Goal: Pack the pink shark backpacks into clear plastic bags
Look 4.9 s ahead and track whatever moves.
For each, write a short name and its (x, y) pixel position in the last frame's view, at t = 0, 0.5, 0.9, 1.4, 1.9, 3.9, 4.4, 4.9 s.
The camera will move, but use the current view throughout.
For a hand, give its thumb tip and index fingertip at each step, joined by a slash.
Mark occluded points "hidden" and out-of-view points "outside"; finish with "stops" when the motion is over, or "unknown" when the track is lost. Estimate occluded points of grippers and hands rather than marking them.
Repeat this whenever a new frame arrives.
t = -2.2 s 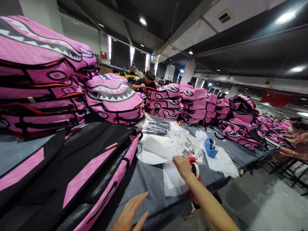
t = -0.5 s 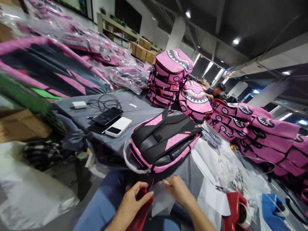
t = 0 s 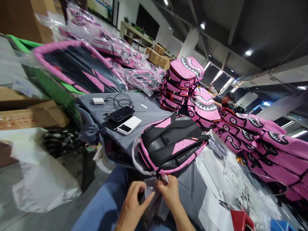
white tissue paper sheet: (153, 196) (162, 193) (152, 184) (158, 182) (159, 182) hidden hidden hidden
red hang tag: (142, 200) (152, 199) (151, 195) hidden hidden hidden hidden hidden
left hand: (152, 190)/(148, 187) (153, 181)/(155, 181) (156, 175)/(155, 176) (155, 179)/(155, 177) unknown
right hand: (158, 182)/(161, 186) (167, 175)/(164, 180) (159, 172)/(157, 179) (157, 187)/(152, 184) (159, 182)/(159, 179) outside outside (194, 213)/(188, 222)

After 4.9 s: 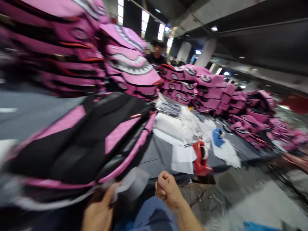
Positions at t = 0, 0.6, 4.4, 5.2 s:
pink and black shark backpack: (87, 141) (87, 141) (124, 132) (124, 131)
right hand: (160, 175)/(161, 182) (113, 180)/(117, 182) (98, 153)/(104, 154) (159, 111)/(161, 111)

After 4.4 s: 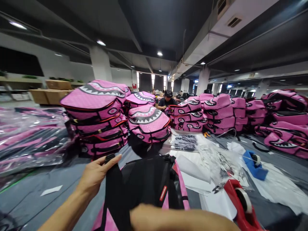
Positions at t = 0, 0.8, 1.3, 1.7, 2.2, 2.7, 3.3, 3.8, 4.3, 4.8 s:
pink and black shark backpack: (142, 196) (144, 194) (140, 199) (145, 206) (146, 213) (142, 197) (145, 219) outside (137, 215) (140, 203)
left hand: (124, 159)/(118, 162) (176, 172)/(178, 168) (176, 170)/(177, 169) (179, 159)/(179, 161) (158, 219)/(164, 215) (124, 164)/(125, 173) (136, 184)/(135, 178) (138, 182)/(137, 177) (151, 183)/(142, 173) (146, 175)/(142, 166)
right hand: (119, 230)/(125, 229) (173, 156)/(175, 155) (186, 168)/(190, 170) (179, 151)/(184, 150) (158, 158)/(162, 154) (155, 166)/(155, 158) (160, 182)/(156, 171) (152, 178)/(153, 172) (148, 167)/(148, 163) (155, 159)/(154, 153)

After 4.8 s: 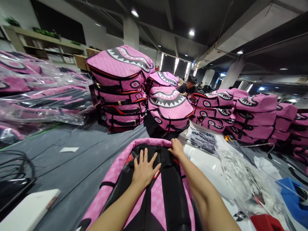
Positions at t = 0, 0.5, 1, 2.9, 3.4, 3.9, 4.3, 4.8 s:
pink and black shark backpack: (147, 192) (136, 222) outside hidden hidden outside stops
clear plastic bag: hidden hidden hidden (200, 143) (200, 143) (181, 178) (167, 212) (170, 208)
left hand: (158, 164)/(155, 153) (152, 184)/(154, 183) (149, 218)/(157, 201) unknown
right hand: (169, 149)/(169, 142) (135, 230)/(136, 203) (148, 212)/(143, 210) (191, 150)/(192, 151) (199, 141)/(201, 143) (154, 207)/(160, 209) outside (175, 201)/(182, 207)

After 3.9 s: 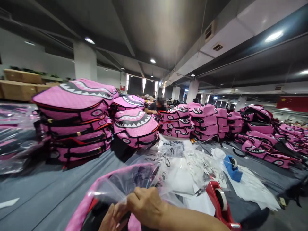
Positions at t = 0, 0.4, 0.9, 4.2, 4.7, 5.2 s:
pink and black shark backpack: (120, 205) (120, 205) (120, 205) outside outside (112, 203)
clear plastic bag: (147, 176) (135, 207) (138, 197) outside outside outside
left hand: (119, 198)/(128, 200) outside (101, 230)/(102, 205) unknown
right hand: (126, 203)/(130, 204) outside (141, 190)/(148, 195) (202, 217)/(196, 198) (166, 228)/outside outside

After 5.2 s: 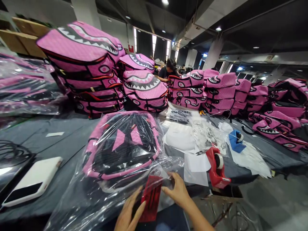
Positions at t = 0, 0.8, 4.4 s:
white tissue paper sheet: (165, 191) (168, 197) hidden
clear plastic bag: (118, 167) (118, 167) (127, 176)
left hand: (139, 203)/(142, 188) (163, 186)/(165, 187) outside
right hand: (163, 188)/(166, 176) (175, 189)/(171, 187) (185, 164)/(187, 171)

